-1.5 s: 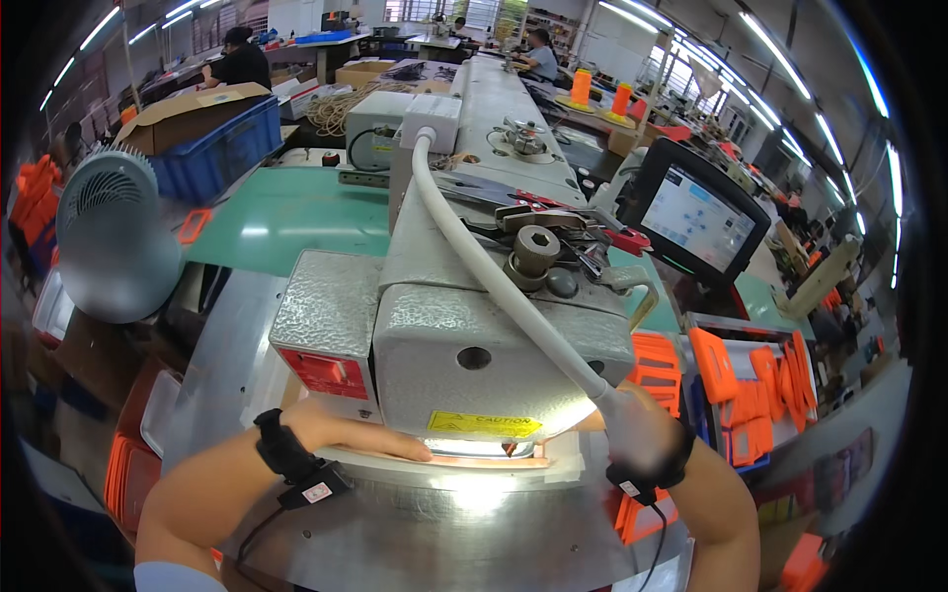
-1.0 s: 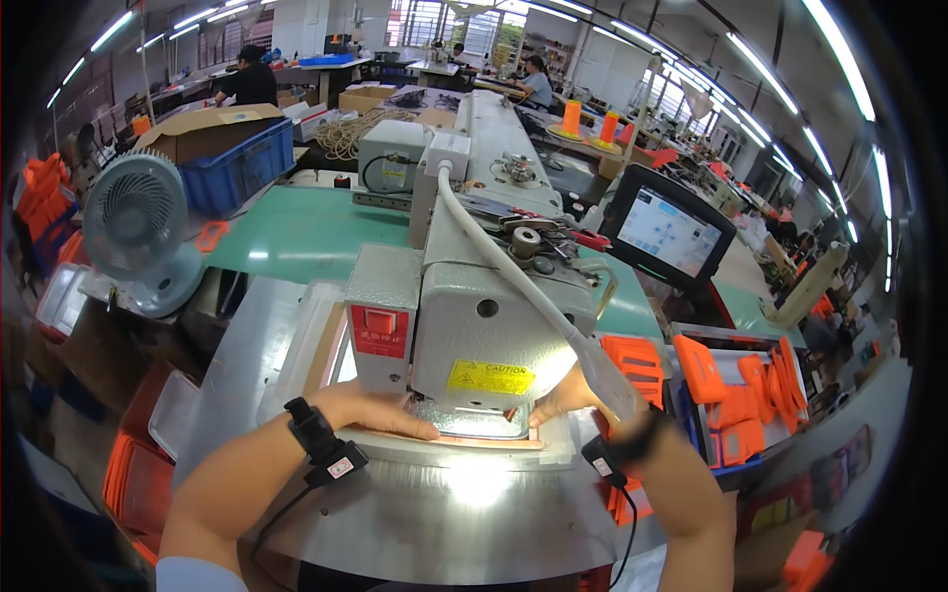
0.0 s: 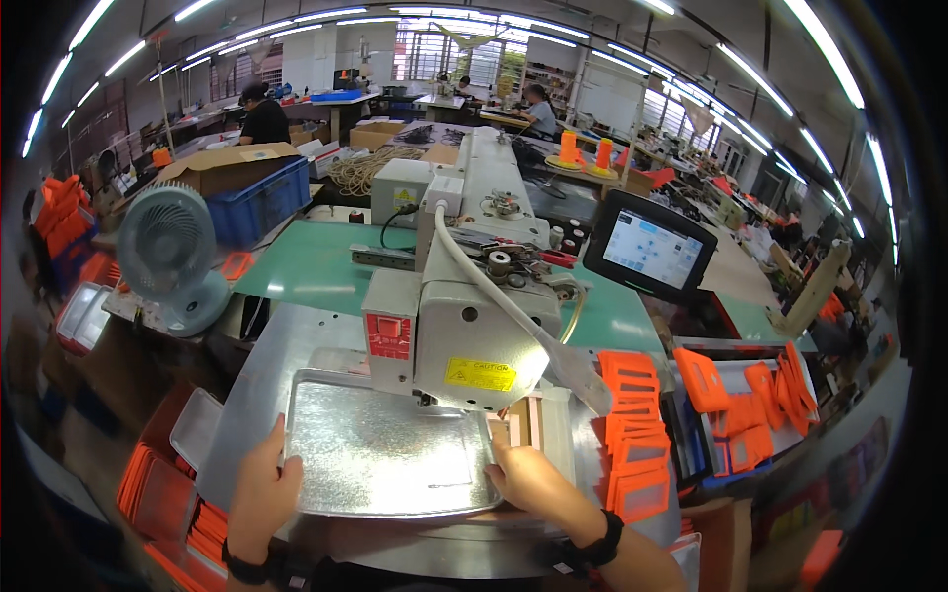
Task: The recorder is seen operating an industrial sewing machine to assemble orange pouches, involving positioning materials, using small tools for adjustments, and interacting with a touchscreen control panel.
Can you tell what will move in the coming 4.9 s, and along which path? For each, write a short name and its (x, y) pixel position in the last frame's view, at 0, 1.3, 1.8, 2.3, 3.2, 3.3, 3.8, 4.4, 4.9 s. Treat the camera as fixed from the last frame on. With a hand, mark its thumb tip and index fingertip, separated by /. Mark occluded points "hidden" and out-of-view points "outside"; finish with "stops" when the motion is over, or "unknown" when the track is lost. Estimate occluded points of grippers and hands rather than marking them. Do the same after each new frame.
orange pouch shell with silver lining: (388, 447) (321, 380) (257, 398) (278, 423) (229, 418) (164, 416) (216, 439) (189, 426) (189, 426)
left hand: (305, 463)/(289, 422) (303, 442)/(299, 408) (230, 453)/(228, 429) (231, 447)/(220, 424) (186, 452)/(177, 436) (146, 465)/(136, 455) (198, 460)/(188, 455) (203, 448)/(202, 421) (426, 453)/(421, 467)
right hand: (486, 469)/(498, 456) (521, 412)/(518, 417) (491, 448)/(493, 449) (489, 450)/(494, 452) (483, 445)/(487, 453) (485, 447)/(491, 458) (485, 448)/(493, 457) (464, 478)/(470, 478) (475, 516)/(467, 493)

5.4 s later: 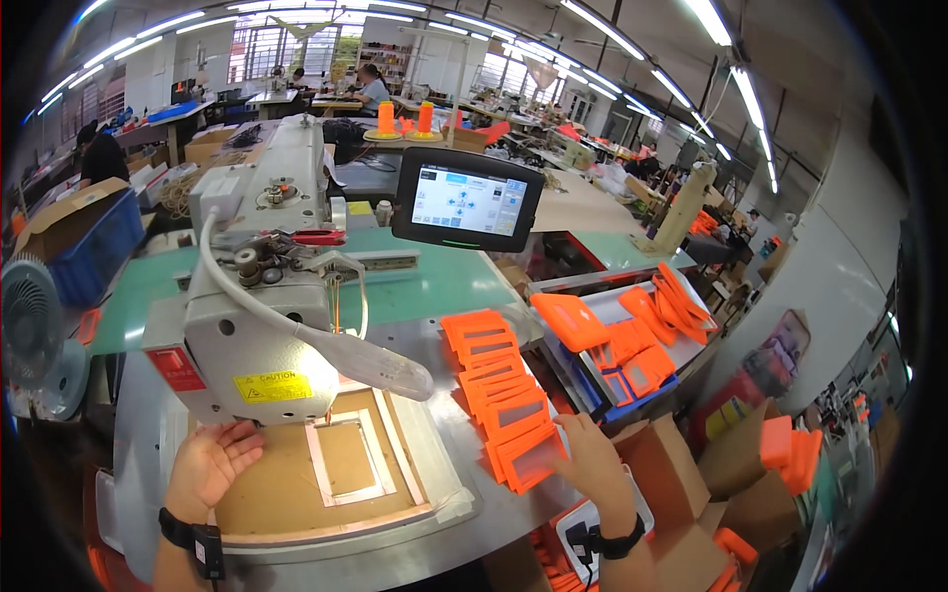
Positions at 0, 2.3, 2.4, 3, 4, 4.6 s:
orange pouch shell with silver lining: (590, 533) (590, 533) (590, 533) (590, 533) (600, 520) (683, 445)
orange-framed clear card window: (533, 456) (360, 466) (359, 464) (353, 458) (357, 454) (342, 453)
left hand: (215, 418)/(232, 424) (341, 488)/(334, 441) (336, 492)/(336, 447) (278, 507)/(288, 472) (314, 519)/(330, 488) (322, 533)/(327, 501)
right hand: (544, 462)/(558, 426) (378, 460)/(369, 431) (384, 479)/(373, 433) (382, 488)/(363, 428) (557, 570)/(567, 568) (728, 523)/(727, 517)

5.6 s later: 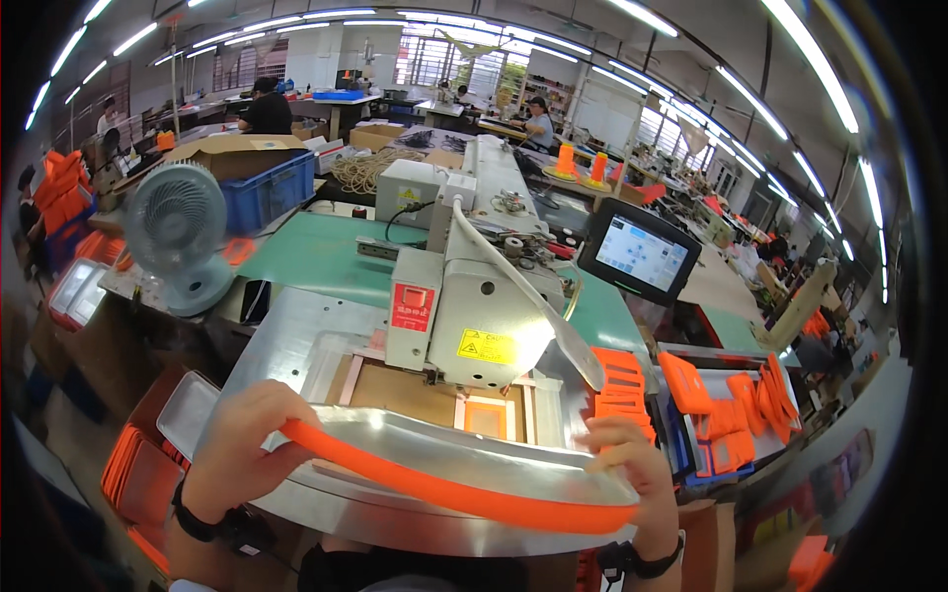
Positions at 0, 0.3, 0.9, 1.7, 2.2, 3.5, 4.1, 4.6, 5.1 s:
orange pouch shell with silver lining: (456, 471) (428, 450) (436, 421) (437, 429) (443, 428) (466, 432) (443, 432) (437, 433) (435, 433)
left hand: (318, 448)/(307, 433) (311, 470)/(310, 471) (350, 457)/(355, 446) (359, 474)/(367, 466) (423, 472)/(444, 413) (421, 503)/(437, 442) (437, 501)/(461, 451) (445, 503)/(467, 449) (448, 502)/(468, 450)
right hand: (591, 488)/(592, 474) (548, 505)/(551, 489) (546, 468)/(538, 457) (529, 497)/(522, 478) (518, 497)/(521, 479) (532, 418)/(522, 410) (529, 488)/(525, 414) (532, 491)/(531, 410) (530, 496)/(532, 412)

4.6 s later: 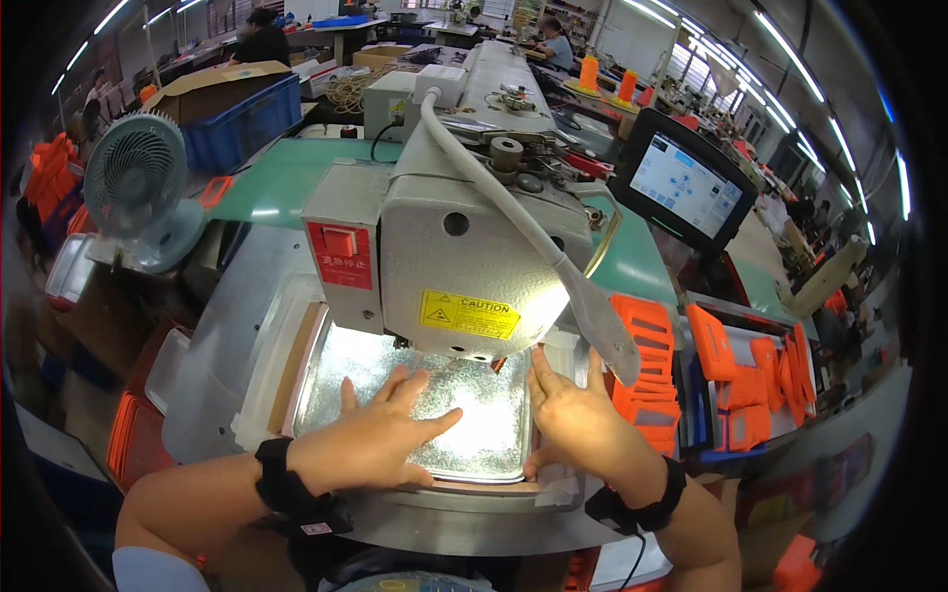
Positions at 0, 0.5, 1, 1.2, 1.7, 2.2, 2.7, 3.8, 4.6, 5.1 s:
orange pouch shell with silver lining: (418, 403) (417, 405) (410, 408) (411, 405) (400, 406) (368, 392) (374, 367) (444, 384) (439, 382) (417, 409)
left hand: (426, 485)/(456, 419) (429, 485)/(457, 421) (420, 482)/(447, 423) (422, 480)/(448, 420) (416, 483)/(443, 421) (376, 472)/(409, 414) (383, 443)/(411, 383) (426, 398)/(416, 373) (439, 399)/(435, 366) (430, 485)/(419, 396)
right hand: (531, 470)/(538, 371) (528, 478)/(539, 374) (522, 479)/(536, 380) (523, 478)/(537, 379) (517, 480)/(529, 383) (481, 478)/(501, 379) (484, 439)/(500, 375) (522, 337)/(498, 310) (531, 370)/(518, 345) (524, 484)/(535, 376)

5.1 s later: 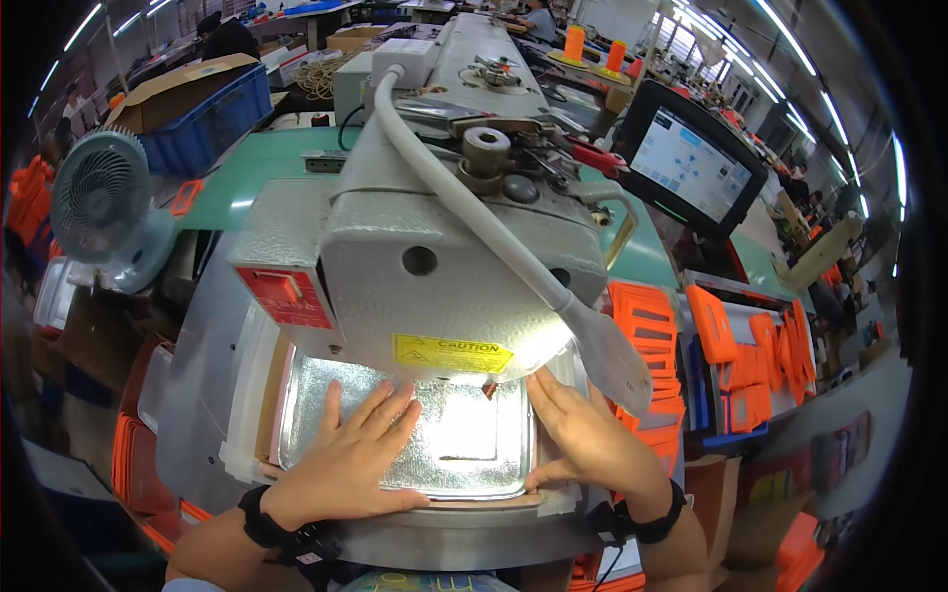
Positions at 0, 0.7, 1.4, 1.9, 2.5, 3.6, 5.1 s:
orange pouch shell with silver lining: (407, 422) (440, 413) (457, 401) (432, 407) (448, 403) (447, 401) (400, 425)
left hand: (428, 501)/(409, 407) (411, 508)/(408, 453) (439, 520)/(457, 480) (439, 522)/(450, 485) (429, 523)/(441, 489) (441, 512)/(433, 487) (362, 488)/(360, 482)

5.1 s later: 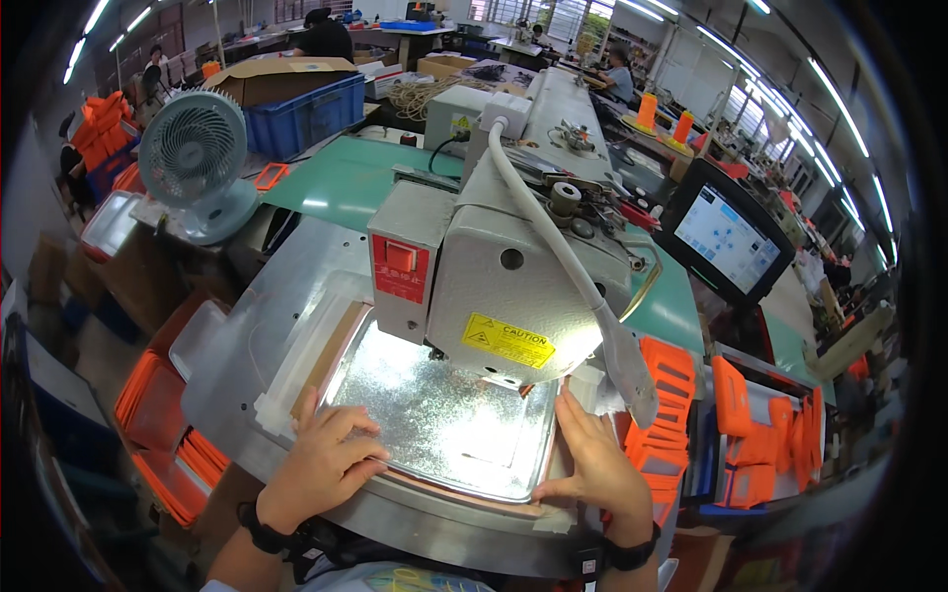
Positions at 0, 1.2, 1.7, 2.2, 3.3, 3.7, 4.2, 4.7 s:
red-handled scissors: (625, 210) (625, 210) (625, 210) (625, 210) (641, 180) (639, 460) (524, 470) (515, 442)
left hand: (380, 467)/(381, 461) (419, 470)/(411, 464) (463, 429)/(474, 419) (466, 433)/(466, 430) (462, 426)/(462, 425) stops
right hand: (530, 498)/(564, 395) (530, 503)/(563, 394) (532, 497)/(564, 391) (532, 498)/(564, 389) (687, 193)/(689, 200) (665, 463)/(655, 459) (557, 458)/(558, 460) (520, 444)/(539, 437)

